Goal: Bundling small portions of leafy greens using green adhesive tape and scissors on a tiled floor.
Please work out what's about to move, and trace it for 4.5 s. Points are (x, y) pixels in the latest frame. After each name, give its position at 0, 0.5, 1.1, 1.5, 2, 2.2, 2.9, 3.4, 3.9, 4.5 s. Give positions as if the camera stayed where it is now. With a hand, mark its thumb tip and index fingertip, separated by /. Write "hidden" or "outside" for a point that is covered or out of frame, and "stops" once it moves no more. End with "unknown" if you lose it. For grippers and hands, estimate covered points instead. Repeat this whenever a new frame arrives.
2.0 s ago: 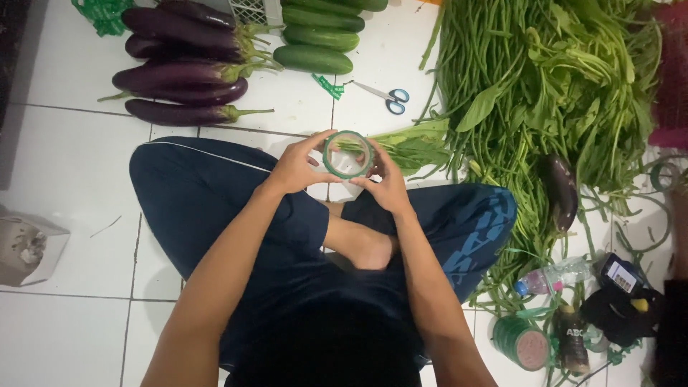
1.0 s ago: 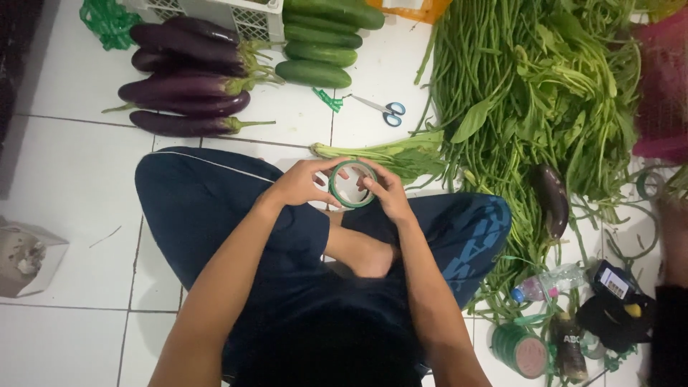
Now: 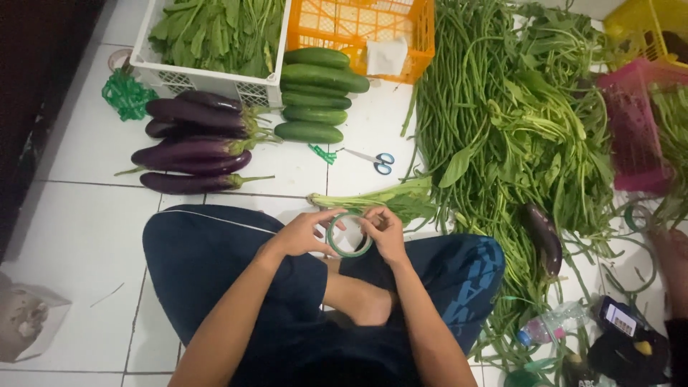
roll of green adhesive tape: (348, 234) (349, 235) (350, 230) (349, 229) (348, 228) (348, 230) (352, 226) (351, 223) (354, 217) (355, 219)
left hand: (335, 256)/(345, 209) (334, 256)/(345, 210) (333, 251)/(345, 207) (335, 249)/(347, 207) (336, 249)/(348, 207) (351, 261)/(348, 207) (359, 249)/(350, 203) (352, 248)/(350, 201) (353, 240)/(357, 197) (356, 238)/(355, 195)
right hand: (361, 220)/(368, 218) (358, 219)/(368, 219) (360, 215)/(368, 215) (358, 213)/(367, 215) (359, 212)/(364, 214) (357, 213)/(362, 212) (357, 211)/(368, 212) (359, 210)/(363, 211) (364, 210)/(365, 206) (359, 209)/(363, 204)

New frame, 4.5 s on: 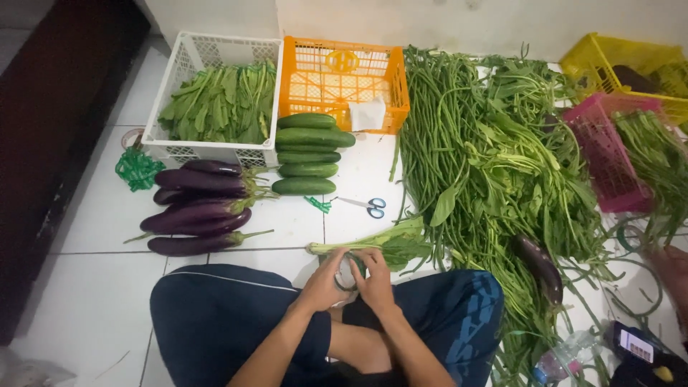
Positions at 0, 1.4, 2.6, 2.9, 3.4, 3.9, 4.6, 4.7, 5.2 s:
roll of green adhesive tape: (348, 272) (346, 277) (350, 282) (351, 281) (348, 285) stops
left hand: (351, 292)/(347, 247) (361, 297)/(345, 257) (353, 293)/(346, 251) (354, 297)/(348, 254) (352, 288)/(346, 260) (355, 294)/(350, 265) stops
right hand: (350, 261)/(355, 256) (364, 270)/(365, 264) (357, 264)/(357, 260) (355, 259)/(354, 258) (356, 250)/(355, 248) (354, 247)/(355, 249) (354, 242)/(355, 245) stops

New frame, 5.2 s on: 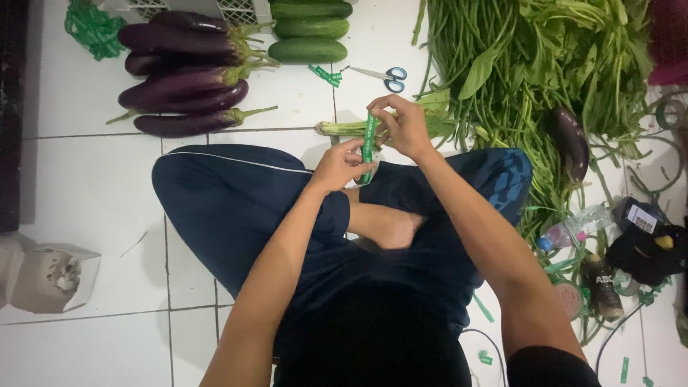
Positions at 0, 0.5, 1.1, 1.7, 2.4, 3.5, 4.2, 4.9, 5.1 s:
blue-and-black-handled scissors: (384, 76) (384, 76) (381, 77) (395, 68) (394, 95) (374, 81) (387, 58) (413, 139) (404, 135)
left hand: (371, 166)/(363, 142) (370, 164)/(368, 139) (375, 163)/(366, 142) (370, 152)/(361, 131) (371, 160)/(366, 135) (367, 161)/(375, 141) (369, 171)/(377, 152) (368, 154)/(363, 133) (369, 156)/(365, 134)
right hand: (374, 109)/(374, 112) (369, 105)/(369, 107) (396, 71)/(394, 69) (402, 83)/(408, 68) (375, 119)/(388, 107) (374, 101)/(383, 81) (379, 70)/(392, 49) (427, 146)/(423, 134) (418, 146)/(415, 133)

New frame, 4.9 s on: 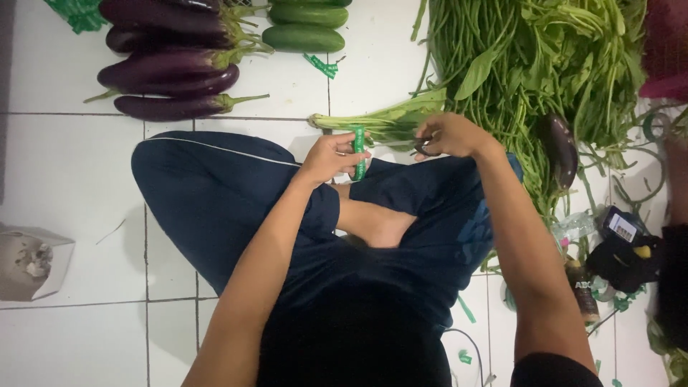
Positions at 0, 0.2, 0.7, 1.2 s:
blue-and-black-handled scissors: (412, 144) (403, 140) (403, 139) (419, 89)
right hand: (425, 152)/(421, 139) (416, 151)/(414, 137) (418, 148)/(413, 137) (429, 102)/(437, 96)

